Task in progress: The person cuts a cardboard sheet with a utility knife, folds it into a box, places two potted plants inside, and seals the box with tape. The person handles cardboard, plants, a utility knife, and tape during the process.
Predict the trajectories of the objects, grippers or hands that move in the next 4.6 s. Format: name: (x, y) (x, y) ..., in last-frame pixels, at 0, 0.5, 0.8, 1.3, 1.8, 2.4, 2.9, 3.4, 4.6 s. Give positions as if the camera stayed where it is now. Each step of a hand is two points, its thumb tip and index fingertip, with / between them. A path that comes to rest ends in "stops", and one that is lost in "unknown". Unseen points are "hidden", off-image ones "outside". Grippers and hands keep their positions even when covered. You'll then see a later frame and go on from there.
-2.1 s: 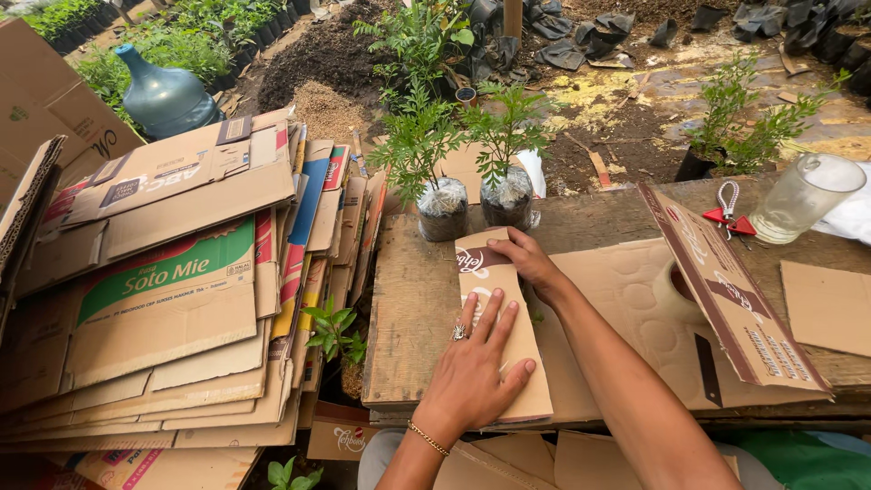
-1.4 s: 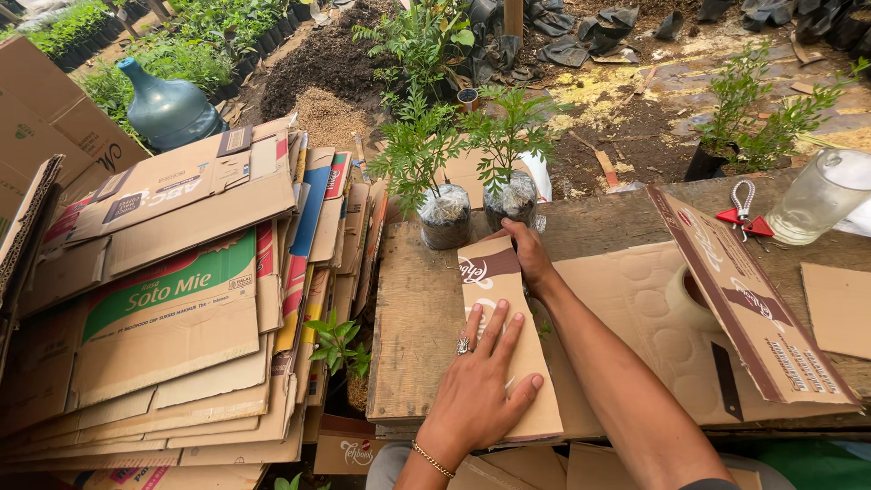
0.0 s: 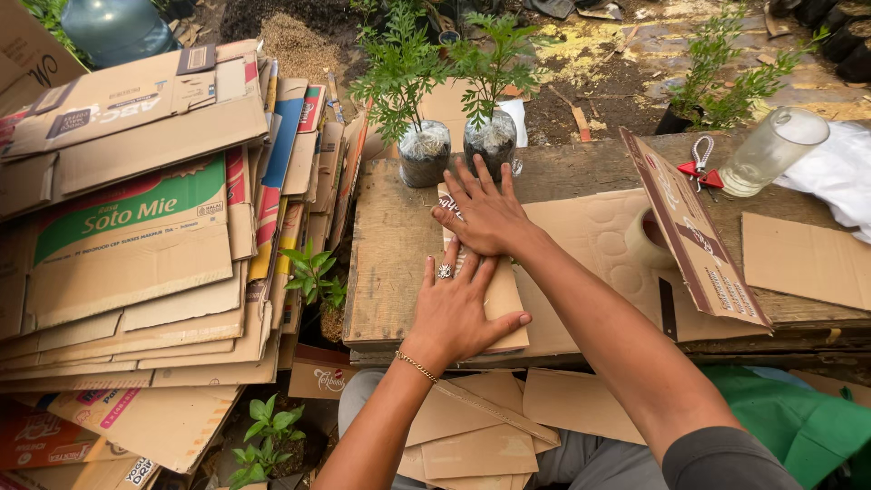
left hand: (528, 318)/(491, 243) (511, 302)/(448, 224) (489, 309)/(455, 257) (492, 307)/(459, 256) (471, 210)/(465, 203) (474, 203)/(464, 184) (473, 201)/(459, 179) (475, 199)/(456, 178) (473, 205)/(479, 169)
right hand: (438, 210)/(453, 167) (520, 292)/(524, 266) (518, 307)/(519, 276) (509, 321)/(515, 283) (504, 328)/(517, 286) (504, 164)/(480, 165) (506, 157)/(466, 165) (510, 164)/(469, 166) (473, 359)/(537, 337)

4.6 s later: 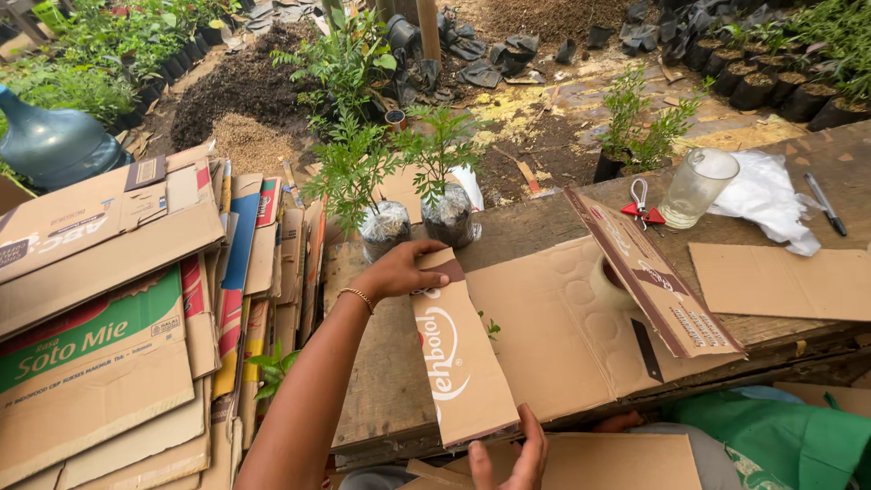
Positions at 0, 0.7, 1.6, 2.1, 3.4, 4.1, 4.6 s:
folded Tehbotol cardboard sleeve: (460, 347) (462, 344) (474, 342) (508, 346) (521, 321) (510, 323) (440, 343)
large Tehbotol cardboard sheet section: (637, 286) (637, 286) (637, 286) (637, 286) (637, 286) (637, 286) (564, 290)
left hand: (445, 280)/(445, 244) (447, 279)/(441, 250) (463, 274)/(444, 256) (523, 280)/(493, 265) (532, 352)/(475, 310) (515, 357)/(467, 310) (444, 371)/(403, 324)
right hand: (472, 440)/(532, 404) (436, 433)/(513, 412) (452, 441)/(508, 398) (507, 421)/(566, 393) (570, 351)/(559, 354) (549, 350)/(531, 302) (479, 360)/(465, 314)

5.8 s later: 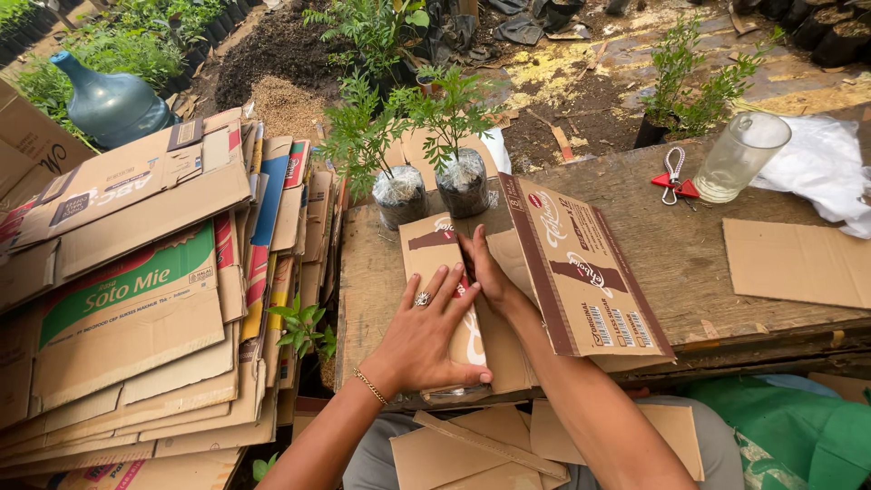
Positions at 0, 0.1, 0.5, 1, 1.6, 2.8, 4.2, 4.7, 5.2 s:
utility knife blade: (646, 343) (646, 343) (646, 343) (646, 343) (555, 367) (537, 298) (537, 298) (538, 300) (502, 278)
left hand: (490, 378)/(471, 281) (490, 374)/(480, 295) (490, 368)/(476, 307) (488, 367)/(474, 312) (487, 368)/(472, 311) (415, 303)/(400, 267) (483, 308)/(470, 254) (476, 301)/(454, 246) (475, 301)/(453, 246)
right hand: (483, 225)/(445, 227) (481, 223)/(441, 225) (508, 315)/(472, 295) (595, 362)/(615, 376) (552, 377)/(582, 347) (462, 289)/(458, 252) (474, 404)/(496, 348) (554, 342)/(560, 332) (504, 295)/(517, 263)

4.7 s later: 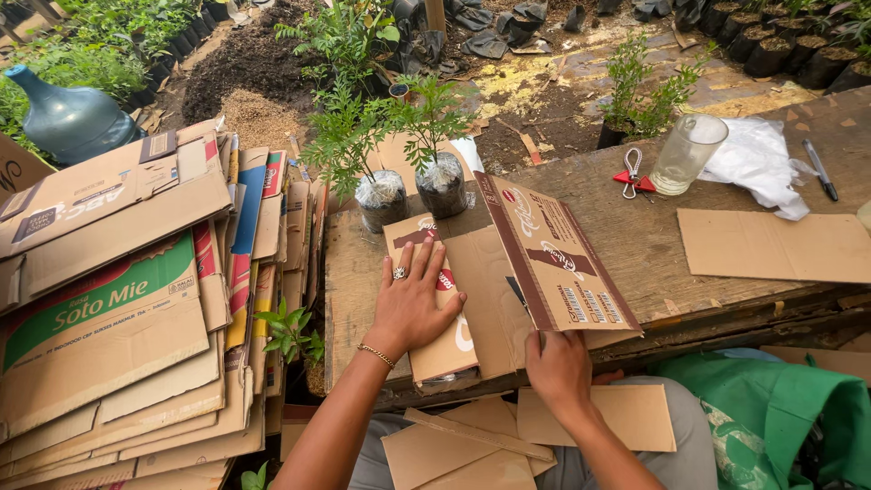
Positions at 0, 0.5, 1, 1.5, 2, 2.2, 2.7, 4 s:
utility knife blade: (517, 293) (482, 274) (447, 242) (447, 242) (464, 294) (480, 344) (516, 350) (513, 379)
right hand: (534, 330)/(539, 321) (485, 290)/(496, 260) (448, 250)/(446, 240) (447, 248)/(447, 249) (465, 299)/(458, 293) (487, 349)/(474, 337) (525, 366)/(519, 346) (497, 379)/(485, 357)

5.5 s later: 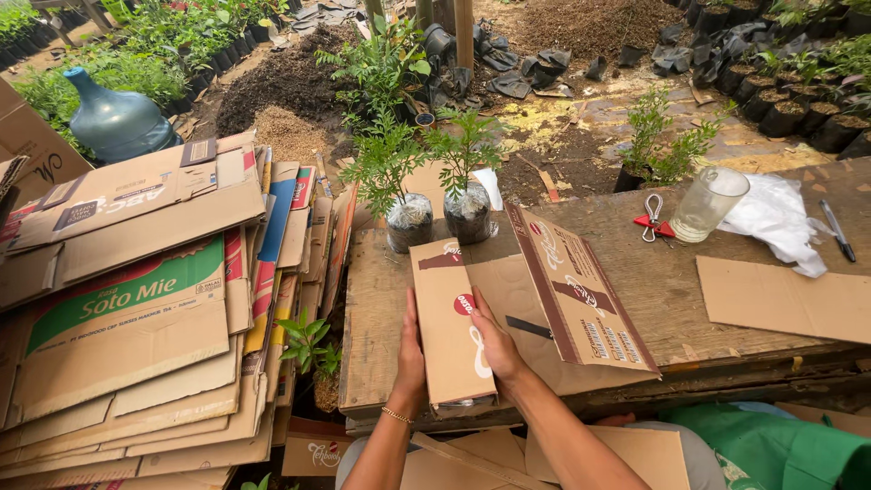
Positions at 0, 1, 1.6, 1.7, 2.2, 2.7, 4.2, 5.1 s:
large Tehbotol cardboard sheet section: (572, 295) (679, 277) stops
left hand: (413, 316)/(414, 287) (453, 337)/(414, 297) (452, 337)/(416, 294) (450, 337)/(416, 294) (440, 330)/(416, 299) (433, 327)/(418, 299) (481, 270)/(458, 274) (485, 268)/(470, 260)
right hand: (476, 311)/(472, 289) (537, 331)/(556, 296) (473, 300)/(472, 281) (470, 314)/(471, 290) (475, 312)/(469, 290) (487, 323)/(471, 297) (471, 325)/(472, 286) (462, 335)/(469, 309)

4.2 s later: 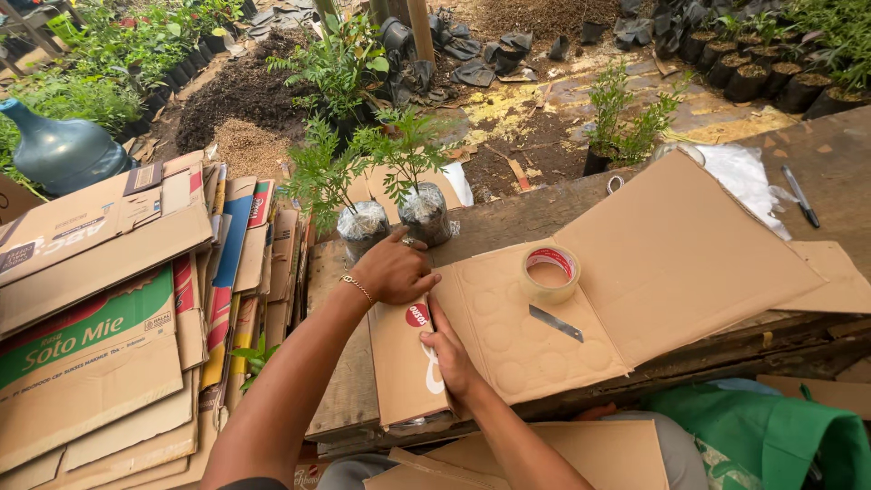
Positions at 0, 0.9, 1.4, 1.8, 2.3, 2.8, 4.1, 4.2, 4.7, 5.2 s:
folded Tehbotol cardboard sleeve: (406, 343) (405, 347) (403, 333) (405, 329) (414, 328) (438, 321) (466, 307) (455, 310) (411, 314) (400, 317)
left hand: (435, 276)/(414, 282) (438, 273)/(425, 265) (387, 346)/(371, 312) (378, 337)/(371, 305) (392, 336)/(370, 304) (412, 317)/(374, 290) (455, 306)/(437, 282) (443, 310)/(427, 287) (352, 331)/(373, 302) (354, 356)/(365, 313)
right hand: (429, 335)/(429, 293) (421, 348)/(429, 318) (422, 345)/(428, 310) (425, 344)/(424, 294) (439, 331)/(423, 291) (470, 294)/(450, 304) (490, 323)/(481, 275) (479, 327)/(471, 280) (436, 326)/(429, 288) (447, 316)/(425, 294)

